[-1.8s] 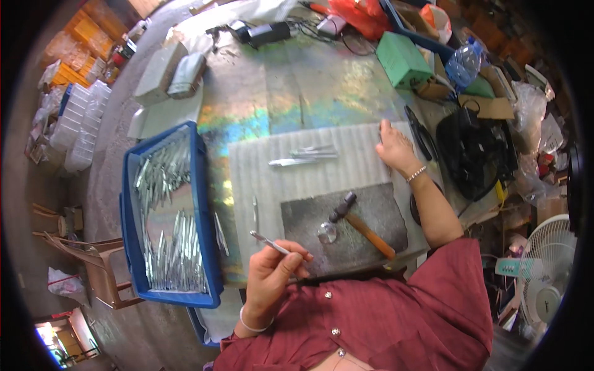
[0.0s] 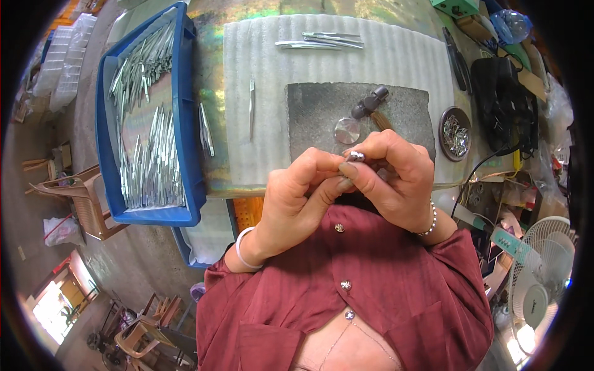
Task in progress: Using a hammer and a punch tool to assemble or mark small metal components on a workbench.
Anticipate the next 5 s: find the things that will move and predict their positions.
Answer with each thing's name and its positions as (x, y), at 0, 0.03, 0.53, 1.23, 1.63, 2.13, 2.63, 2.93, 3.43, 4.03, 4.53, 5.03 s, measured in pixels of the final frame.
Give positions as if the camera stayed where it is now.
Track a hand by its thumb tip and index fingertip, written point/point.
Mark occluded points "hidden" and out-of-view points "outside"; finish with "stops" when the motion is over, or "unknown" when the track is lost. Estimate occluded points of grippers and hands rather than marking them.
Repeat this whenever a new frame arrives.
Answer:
slim silver tapered metal piece: (342, 173) (342, 173) (346, 188) (365, 183) (384, 180) (394, 173) (341, 144) (332, 147) (355, 186) (346, 194) (344, 190) (333, 188)
silver compass leg with thumbscrew: (356, 160) (357, 160) (352, 188) (374, 181) (391, 179) (394, 174) (429, 74) (422, 65) stops
left hand: (345, 181)/(344, 166) (345, 181)/(344, 167) (349, 175)/(348, 174) (381, 161)/(367, 164) (404, 161)/(385, 166) (412, 162)/(396, 162) (310, 138)/(307, 128) (304, 141)/(302, 135) (350, 199)/(347, 188) (348, 199)/(345, 192) (346, 195)/(346, 187) (338, 191)/(337, 185)
right hand: (347, 166)/(353, 156) (347, 166)/(354, 156) (356, 140)/(363, 151) (380, 124)/(380, 137) (405, 125)/(404, 140) (415, 126)/(412, 137) (424, 38)/(426, 39) (392, 129)/(383, 100) (354, 176)/(350, 173) (347, 171)/(348, 172) (344, 169)/(345, 170) (333, 167)/(335, 166)

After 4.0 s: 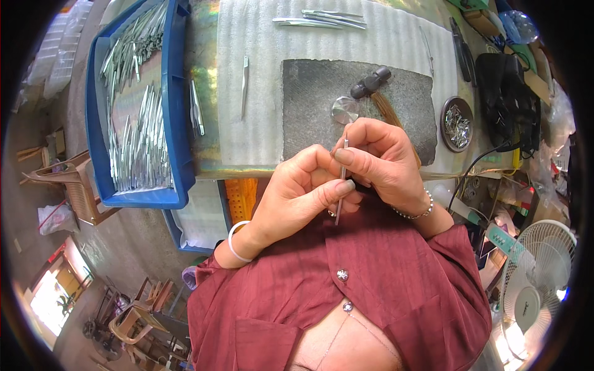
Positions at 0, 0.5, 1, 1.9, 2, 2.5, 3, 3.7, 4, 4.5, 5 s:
ball-peen hammer with wooden handle: (384, 107) (384, 107) (384, 107) (384, 107) (384, 107) (384, 107) (383, 109) (385, 115) (392, 118) (440, 125) (464, 124)
slim silver tapered metal piece: (343, 178) (341, 173) (331, 170) (219, 80) (235, 77) hidden hidden (242, 87) stops
slim silver tapered metal piece: hidden hidden hidden hidden hidden (309, 24) (309, 24) (312, 25) (312, 14) outside (282, 122)
left hand: (345, 183)/(341, 176) (343, 179)/(343, 171) (334, 174)/(333, 168) (231, 83)/(226, 75) (241, 76)/(233, 67) (281, 30)/(281, 20) (288, 27)/(287, 22) (286, 32)/(288, 24) (288, 17)/(293, 11) (283, 1)/outside (267, 120)/(279, 109)
right hand: (344, 153)/(345, 154) (341, 151)/(342, 152) (330, 148)/(332, 147) (332, 157)/(328, 141) (330, 167)/(327, 155) (381, 132)/(385, 116) (387, 132)/(391, 100) (387, 138)/(393, 106) (393, 138)/(397, 106) (428, 132)/(434, 112) (456, 126)/(463, 122)

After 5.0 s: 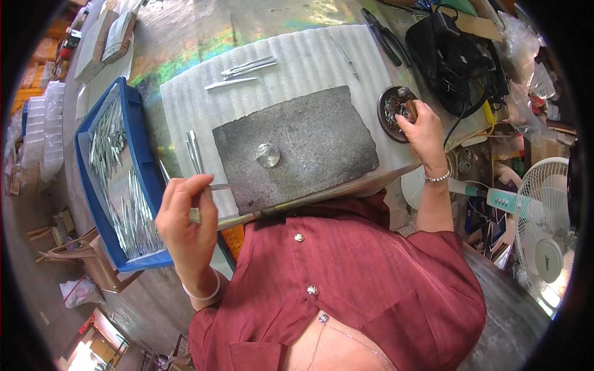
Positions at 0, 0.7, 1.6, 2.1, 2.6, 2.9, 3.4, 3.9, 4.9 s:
ball-peen hammer with wooden handle: (410, 109) (421, 107) (302, 169) (296, 175) (306, 162) (281, 152) (308, 140) (310, 145) (294, 172)
slim silver tapered metal piece: (212, 187) (252, 182) (241, 175) (238, 183) (232, 186) (221, 176) (232, 158) (238, 163) (285, 173)
left hand: (204, 188)/(207, 179) (250, 188)/(252, 179) (244, 183)/(256, 176) (252, 193)/(258, 186) (240, 190)/(247, 185) (239, 179)/(244, 173) (261, 160)/(260, 159) (262, 162)/(260, 160) (266, 175)/(274, 160)
right hand: (403, 115)/(410, 107) (411, 112)/(414, 110) (290, 194)/(286, 185) (282, 198)/(288, 191) (294, 174)/(288, 155) (278, 164)/(271, 137) (310, 154)/(299, 129) (305, 162)/(297, 142) (279, 184)/(268, 157)

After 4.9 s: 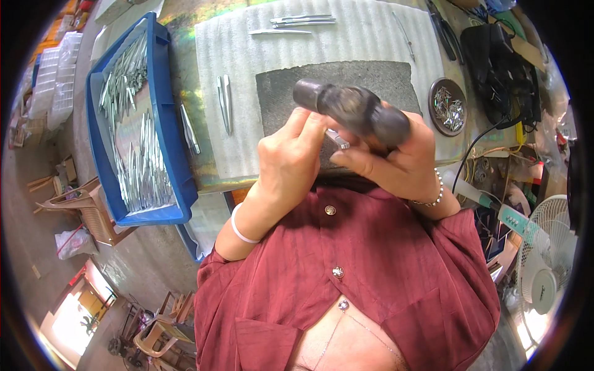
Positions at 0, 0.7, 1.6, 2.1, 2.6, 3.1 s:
ball-peen hammer with wooden handle: (369, 135) (367, 131) (393, 138) (421, 176) (505, 298) (380, 155)
left hand: (313, 134)/(329, 120) (319, 131)/(326, 118) (324, 129)/(326, 121) (326, 127)/(325, 124) (325, 127)/(326, 124) (322, 123)/(321, 121)
right hand: (342, 146)/(336, 113) (351, 150)/(346, 125) (378, 160)/(368, 121) (410, 187)/(402, 139) (453, 253)/(459, 213) (406, 176)/(387, 132)

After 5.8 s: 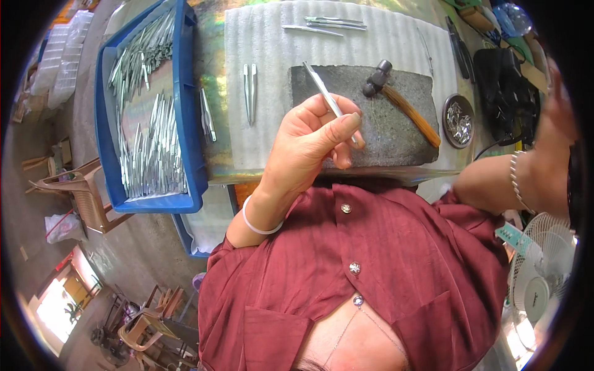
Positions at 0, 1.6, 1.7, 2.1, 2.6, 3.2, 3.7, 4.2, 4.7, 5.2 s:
slim silver tapered metal piece: (329, 100) (328, 129) (337, 128) (343, 133) (351, 151) (341, 152) (351, 167) (337, 187) (329, 168) (335, 181)
silver compass leg with thumbscrew: (426, 52) (439, 97) (435, 115) (358, 145) (363, 140) (350, 138) (352, 162) (337, 186) (333, 162) (335, 182)
left hand: (351, 116)/(353, 111) (335, 140)/(342, 127) (339, 141)/(345, 124) (344, 147)/(346, 133) (346, 159)/(347, 141) (343, 161)/(341, 148) (350, 247)/(359, 231) (361, 365)/(392, 340) (329, 183)/(327, 161) (338, 179)/(336, 174)
right hand: (529, 90)/(526, 66) (443, 64)/(439, 64) (438, 84)/(432, 83) (359, 140)/(360, 131) (357, 147)/(357, 134) (343, 146)/(352, 144) (367, 147)/(376, 143) (350, 176)/(357, 172) (329, 164)/(341, 165) (338, 158)/(346, 162)

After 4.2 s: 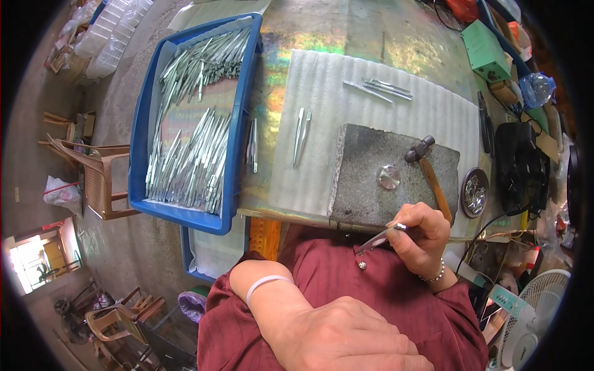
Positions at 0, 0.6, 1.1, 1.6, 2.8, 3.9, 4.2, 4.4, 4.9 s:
slim silver tapered metal piece: (375, 239) (370, 222) (372, 234) (376, 224) (409, 235) (412, 225) (411, 223) (411, 220) (378, 186)
silver compass leg with thumbscrew: (381, 238) (378, 217) (376, 234) (381, 226) (411, 235) (414, 226) (414, 224) (413, 221) (472, 157)
left hand: outside/(426, 364) (366, 235)/(369, 215) (374, 233)/(372, 228) (388, 216)/(385, 214) (422, 219)/(410, 228) (428, 214)/(412, 218) (425, 211)/(410, 216) (425, 207)/(410, 213) (389, 208)/(383, 196)
right hand: (388, 232)/(395, 229) (372, 219)/(381, 221) (380, 214)/(386, 218) (393, 179)/(394, 190) (429, 190)/(427, 200) (433, 182)/(431, 195) (432, 180)/(429, 193) (431, 177)/(428, 190) (485, 119)/(475, 127)

